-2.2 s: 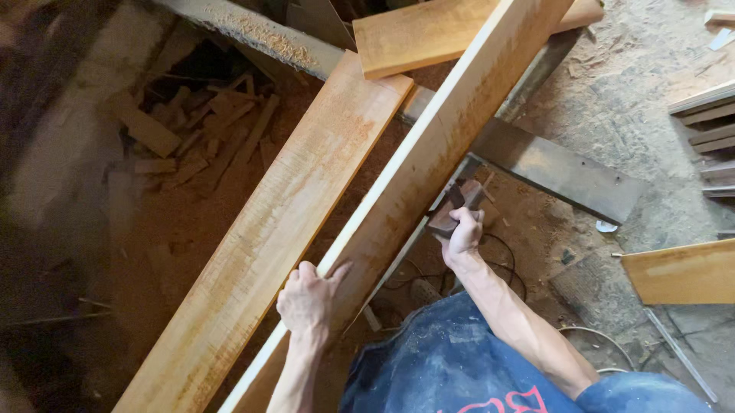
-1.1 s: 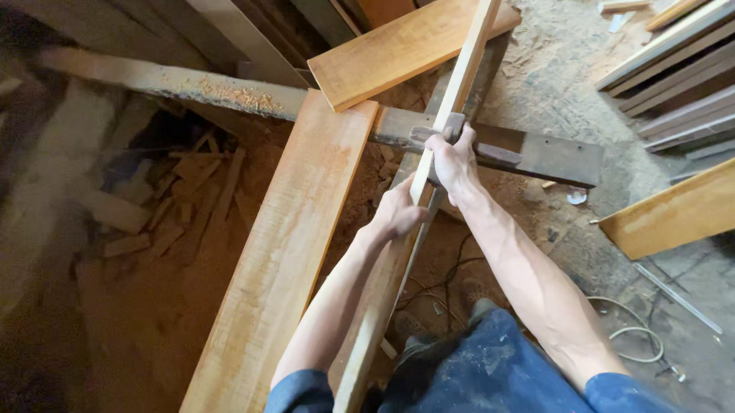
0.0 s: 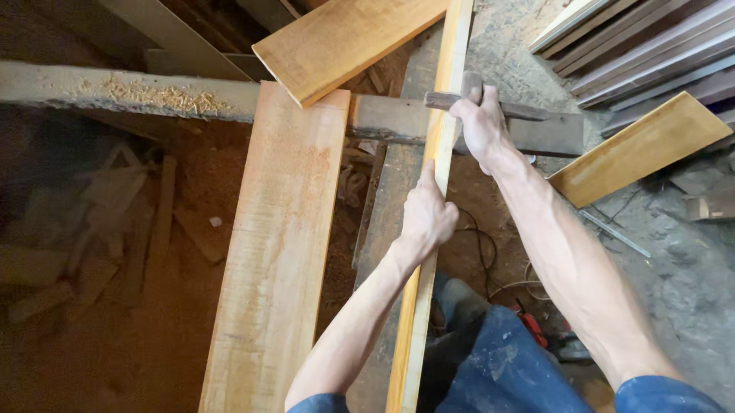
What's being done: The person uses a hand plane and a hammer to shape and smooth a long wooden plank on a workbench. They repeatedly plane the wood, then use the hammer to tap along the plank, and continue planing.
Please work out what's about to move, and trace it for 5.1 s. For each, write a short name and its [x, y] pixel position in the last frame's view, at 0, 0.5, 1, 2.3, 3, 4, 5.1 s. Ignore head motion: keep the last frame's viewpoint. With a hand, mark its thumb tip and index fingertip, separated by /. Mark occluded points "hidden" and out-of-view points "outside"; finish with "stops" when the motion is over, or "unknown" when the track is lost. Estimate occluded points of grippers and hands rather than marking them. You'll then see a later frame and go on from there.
long wooden plank: [421, 275] [418, 277] [420, 281] [432, 285] [430, 290] [436, 276] [431, 227]
cross-shaped wooden hand plane (marking gauge): [471, 101] [496, 66] [457, 85] [485, 116] [485, 125] [482, 137] [477, 78]
left hand: [441, 205]/[421, 159] [436, 202]/[419, 158] [433, 198]/[417, 156] [458, 208]/[435, 165] [450, 205]/[431, 162] [454, 206]/[439, 163] [448, 164]/[431, 123]
right hand: [457, 106]/[470, 96] [490, 106]/[512, 24] [454, 86]/[442, 61] [468, 128]/[482, 96] [474, 135]/[487, 100] [463, 153]/[485, 119] [462, 83]/[477, 63]

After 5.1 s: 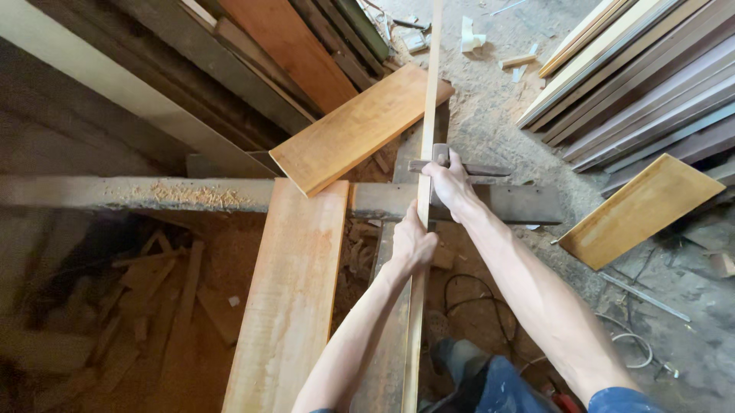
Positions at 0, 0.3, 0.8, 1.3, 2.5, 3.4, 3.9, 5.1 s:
long wooden plank: [418, 293] [426, 255] [430, 201] [440, 136] [424, 299] [421, 315] outside outside
cross-shaped wooden hand plane (marking gauge): [441, 164] [460, 111] [459, 59] [472, 8] [448, 184] [451, 133] [453, 261] outside
left hand: [427, 234]/[411, 200] [439, 202]/[426, 164] [440, 151]/[426, 116] [439, 158]/[428, 122] [438, 244]/[423, 203] [433, 254]/[418, 213] [439, 347]/[418, 299] outside
right hand: [427, 169]/[442, 152] [447, 116]/[454, 99] [446, 63]/[456, 52] [460, 9]/outside [433, 193]/[458, 163] [437, 140]/[447, 120] [437, 280]/[464, 228] outside

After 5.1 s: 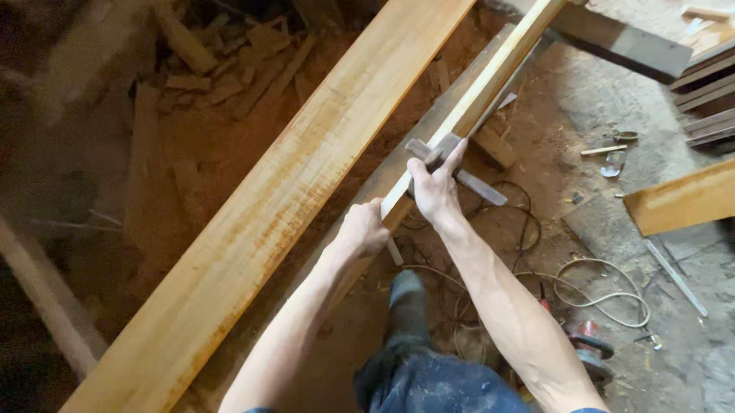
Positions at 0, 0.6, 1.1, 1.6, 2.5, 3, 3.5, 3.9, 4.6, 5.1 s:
long wooden plank: [442, 143] [396, 208] [368, 281] [375, 281] [380, 272] [333, 359] outside outside outside outside
cross-shaped wooden hand plane (marking gauge): [441, 161] [454, 150] [415, 245] [402, 272] [386, 284] [362, 310] [351, 340] outside outside outside
left hand: [381, 223]/[386, 204] [369, 266]/[376, 233] [333, 344]/[348, 285] [334, 336]/[351, 292] [340, 341]/[347, 309] outside outside outside outside outside
right hand: [411, 157]/[469, 137] [429, 152]/[479, 130] [388, 253]/[447, 232] [378, 281]/[430, 254] [357, 299]/[408, 268] [334, 317]/[394, 286] [327, 350]/[380, 314] outside/[356, 400] outside outside

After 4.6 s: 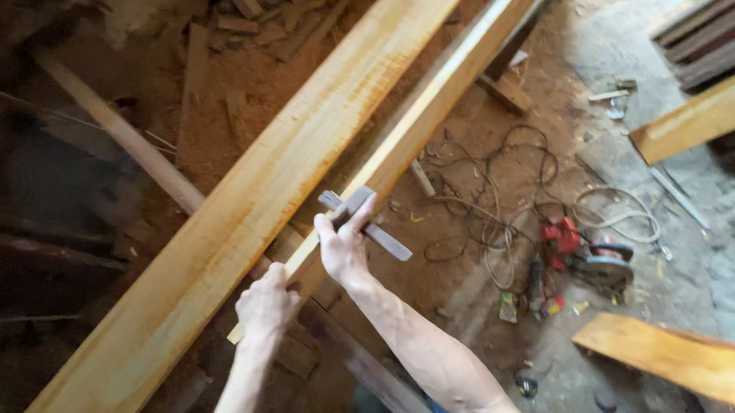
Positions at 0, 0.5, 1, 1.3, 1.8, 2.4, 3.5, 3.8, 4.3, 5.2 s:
long wooden plank: [396, 149] [323, 243] [259, 295] [244, 296] [263, 280] [288, 214] [390, 234] [261, 196] stops
cross-shaped wooden hand plane (marking gauge): [350, 213] [330, 272] [152, 392] [166, 372] [188, 357] [279, 304] [437, 384] [456, 379] [483, 408] outside
left hand: [297, 284]/[283, 278] [314, 289]/[338, 295] [297, 323]/[318, 311] [292, 330]/[316, 314] [290, 313]/[313, 301] [281, 325]/[278, 305] [305, 295]/[287, 280] [314, 286]/[301, 258] [422, 400]/[425, 392] outside
right hand: [320, 212]/[382, 194] [348, 277]/[402, 251] [257, 382]/[321, 348] [278, 350]/[320, 320] [274, 324]/[325, 292] [302, 276]/[349, 251] [392, 341]/[431, 319] [412, 342]/[445, 320] [435, 379]/[457, 349] outside

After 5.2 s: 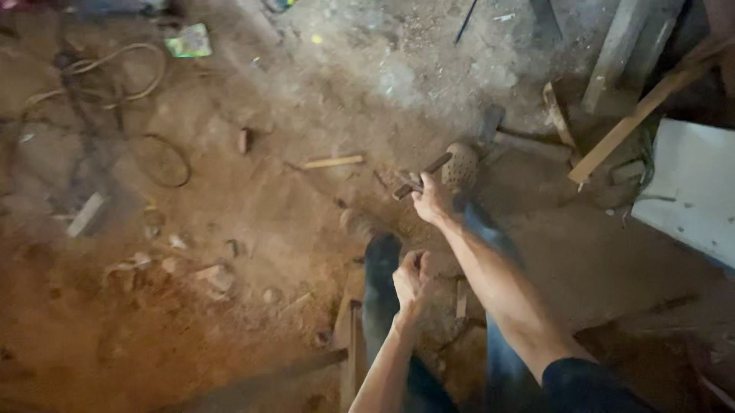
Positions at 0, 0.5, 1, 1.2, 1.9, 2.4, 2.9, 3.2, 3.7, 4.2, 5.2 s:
cross-shaped wooden hand plane (marking gauge): [416, 182] [326, 165] [326, 165] [326, 165] hidden hidden hidden hidden hidden hidden hidden
hatchet-style hammer with wooden handle: [514, 135] [466, 140] [471, 178] [476, 188] outside outside outside outside outside outside outside
left hand: [425, 248]/[423, 248] [399, 222]/[398, 219] [402, 268]/[400, 266] [441, 325]/[433, 319] unknown
right hand: [414, 187]/[421, 173] [436, 166]/[445, 142] [450, 143]/[466, 134] [477, 158]/[495, 147] unknown

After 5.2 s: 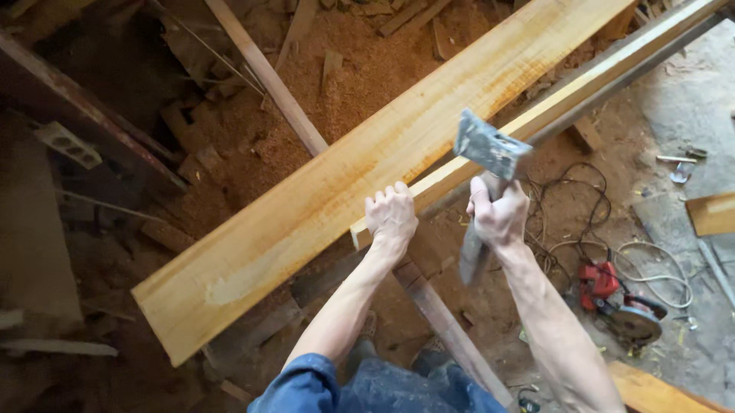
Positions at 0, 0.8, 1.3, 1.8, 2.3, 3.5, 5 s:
long wooden plank: [557, 106] [547, 90] [552, 84] [554, 77] [545, 85] [536, 107] [512, 128]
hatchet-style hammer with wooden handle: [490, 179] [507, 159] [523, 147] [562, 93] [552, 98] [561, 105] [582, 97]
left hand: [402, 206]/[399, 196] [421, 197]/[414, 182] [428, 188]/[419, 173] [457, 149]/[455, 137] [456, 145]/[455, 133] [469, 142]/[468, 132] [483, 138]/[481, 126]
right hand: [470, 181]/[473, 189] [500, 165]/[503, 161] [514, 145]/[517, 139] [542, 108]/[541, 104] [544, 106]/[545, 97] [551, 111]/[554, 111] [572, 100]/[572, 104]

